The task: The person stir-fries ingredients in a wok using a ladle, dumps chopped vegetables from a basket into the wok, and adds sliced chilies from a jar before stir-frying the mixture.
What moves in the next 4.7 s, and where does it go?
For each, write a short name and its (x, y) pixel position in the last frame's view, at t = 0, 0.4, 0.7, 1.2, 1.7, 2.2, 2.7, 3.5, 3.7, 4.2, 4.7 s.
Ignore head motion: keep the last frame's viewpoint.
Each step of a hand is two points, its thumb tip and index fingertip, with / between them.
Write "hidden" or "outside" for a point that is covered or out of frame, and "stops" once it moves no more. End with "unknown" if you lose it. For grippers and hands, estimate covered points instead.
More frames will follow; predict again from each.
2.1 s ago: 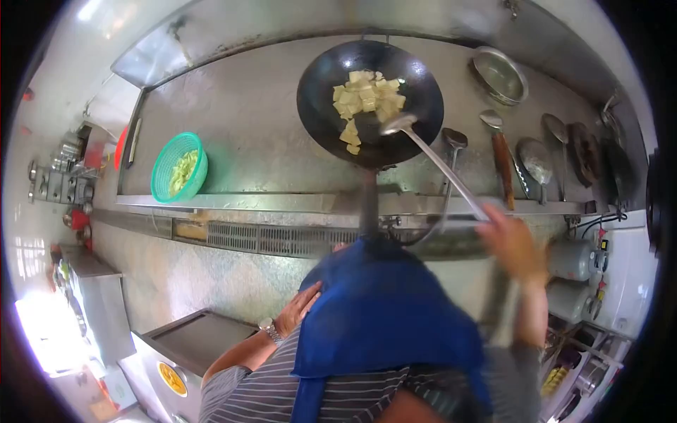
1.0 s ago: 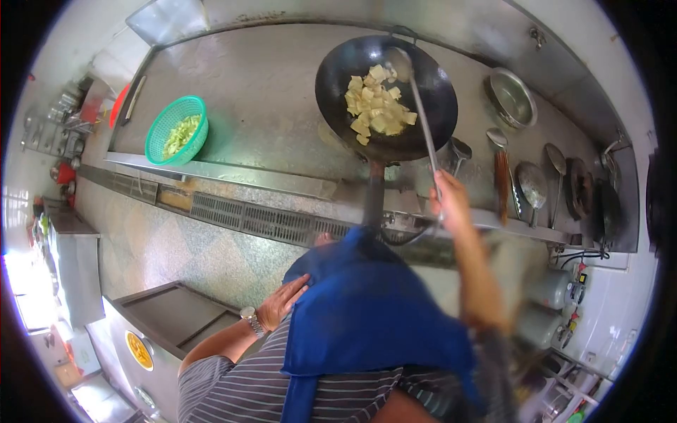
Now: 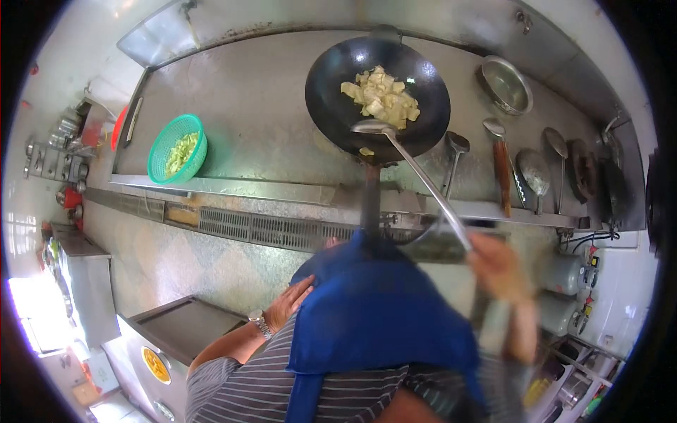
long-handled steel ladle: (420, 174) (419, 172) (431, 147) (419, 129) (415, 135) (414, 156) (428, 152) (446, 195) (439, 187) (471, 157) (447, 177)
right hand: (474, 254)/(473, 235) (466, 238)/(461, 224) (458, 218)/(457, 210) (438, 193)/(442, 177) (435, 193)/(439, 178) (452, 219)/(454, 203) (456, 204)/(446, 207) (506, 278)/(502, 252) (489, 253)/(485, 241) (514, 218)/(514, 200) (499, 240)/(498, 226)

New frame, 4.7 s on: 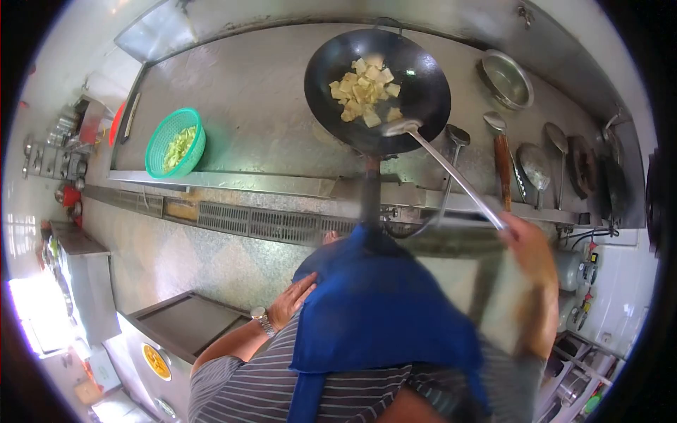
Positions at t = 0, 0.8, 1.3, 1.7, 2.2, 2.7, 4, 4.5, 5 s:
long-handled steel ladle: (449, 169) (409, 129) (394, 158) (412, 148) (443, 190) (433, 195) (427, 153) (414, 143) (418, 153)
left hand: (305, 296)/(316, 278) (304, 298)/(313, 280) (307, 295)/(318, 276) (309, 296)/(319, 274) (362, 201)/(375, 203) (364, 215)/(370, 209) (364, 189)/(375, 187) (352, 203)/(372, 212) (358, 205)/(375, 209)
right hand: (501, 234)/(499, 219) (435, 181)/(429, 181) (436, 229)/(437, 206) (441, 217)/(444, 198) (500, 267)/(498, 246) (487, 272)/(484, 256) (462, 221)/(465, 204) (440, 201)/(441, 188) (454, 220)/(455, 204)

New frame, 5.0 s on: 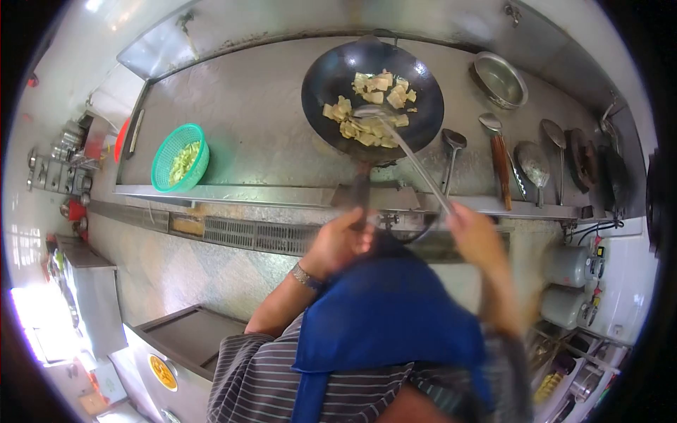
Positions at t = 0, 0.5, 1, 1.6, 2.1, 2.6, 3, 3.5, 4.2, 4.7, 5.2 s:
long-handled steel ladle: (411, 157) (416, 161) (421, 146) (418, 130) (392, 138) (435, 201) (423, 142) (439, 169) (434, 132) (411, 139) (411, 139)
left hand: (356, 209)/(373, 213) (357, 209)/(372, 214) (356, 210)/(370, 215) (351, 207)/(371, 216) (343, 203)/(368, 212) (359, 208)/(362, 213) (353, 237)/(359, 228) (361, 196)/(369, 196) (296, 193)/(290, 158) unknown
right hand: (450, 219)/(451, 204) (455, 229)/(460, 209) (451, 214)/(456, 198) (433, 190)/(433, 184) (418, 191)/(423, 177) (500, 275)/(495, 256) (468, 218)/(471, 197) (486, 246)/(490, 228) (449, 198)/(446, 187) (425, 201)/(423, 195) (422, 202)/(419, 197)

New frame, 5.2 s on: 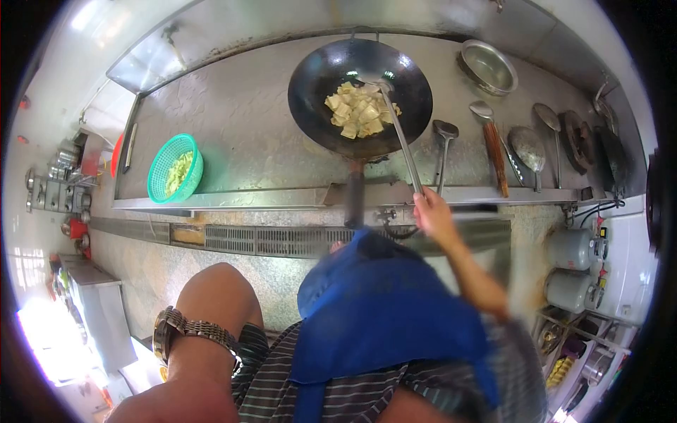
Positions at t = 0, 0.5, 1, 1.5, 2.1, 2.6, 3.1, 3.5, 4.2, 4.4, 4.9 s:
long-handled steel ladle: (400, 132) (400, 133) (395, 132) (378, 157) (392, 151) (399, 147) (393, 138) (434, 194) (400, 155) (423, 154) (427, 114)
left hand: (191, 405)/(173, 381) (187, 404)/(175, 387) (357, 206)/(341, 179) (353, 201)/(362, 203) (354, 202)/(363, 201) (356, 204)/(365, 203) (355, 199)/(367, 199) (355, 203)/(362, 199) (347, 204)/(359, 203) (352, 193)/(363, 190) (361, 195)/(370, 193)
right hand: (416, 194)/(412, 190) (416, 194)/(412, 189) (420, 188)/(416, 187) (427, 216)/(425, 200) (445, 214)/(444, 198) (444, 211)/(444, 199) (432, 197)/(434, 185) (506, 261)/(497, 246) (456, 222)/(456, 206) (481, 222)/(482, 207) (464, 180)/(463, 168)

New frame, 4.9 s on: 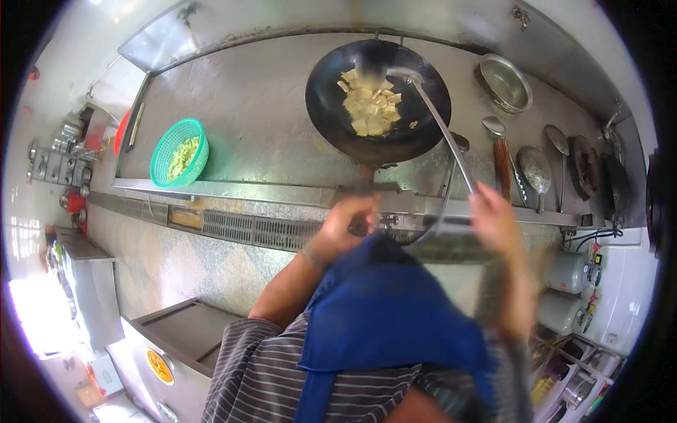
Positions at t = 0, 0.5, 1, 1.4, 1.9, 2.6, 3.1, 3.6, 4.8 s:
long-handled steel ladle: (444, 129) (405, 139) (406, 162) (410, 176) (445, 162) (440, 172) (427, 174) (408, 169) (431, 163)
green plastic basket: (180, 153) (180, 153) (181, 150) (193, 124) (328, 58) (365, 46) (219, 107) (234, 65) (206, 141)
left hand: (369, 202)/(378, 200) (221, 200)/(229, 203) (180, 172)/(188, 171) (186, 166)/(192, 158) (287, 90)/(264, 63) (314, 83)/(283, 43) (222, 144)/(222, 141) (222, 123)/(223, 111) (307, 200)/(329, 208)
right hand: (472, 199)/(473, 187) (442, 211)/(445, 196) (424, 247)/(434, 233) (433, 258)/(442, 243) (460, 246)/(459, 232) (458, 258)/(456, 244) (444, 262)/(447, 245) (419, 260)/(427, 246) (464, 224)/(467, 203)

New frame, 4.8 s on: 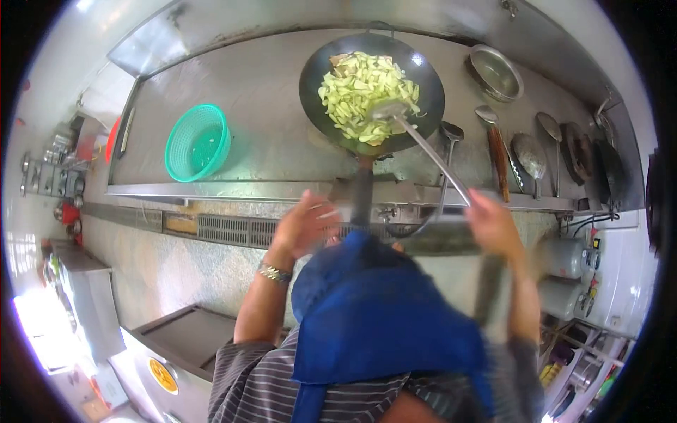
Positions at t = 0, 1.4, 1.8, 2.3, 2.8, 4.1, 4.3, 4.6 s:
black wok: (371, 96) (365, 100) (365, 95) (366, 95) (373, 67) (371, 96) stops
long-handled steel ladle: (429, 150) (417, 169) (412, 133) (398, 128) (439, 136) (409, 127) (416, 145) (439, 177)
left hand: (307, 192)/(330, 201) (356, 186)/(361, 187) (368, 191)/(370, 189) (369, 189)/(373, 186) (364, 162)/(370, 159) (372, 184)/(377, 185) (373, 188)/(379, 186) (359, 200)/(364, 196)
right hand: (466, 209)/(468, 188) (472, 230)/(470, 211) (451, 195)/(451, 177) (435, 187)/(437, 171) (505, 208)/(496, 195) (445, 188)/(446, 174) (465, 211)/(464, 194) (507, 239)/(499, 223)

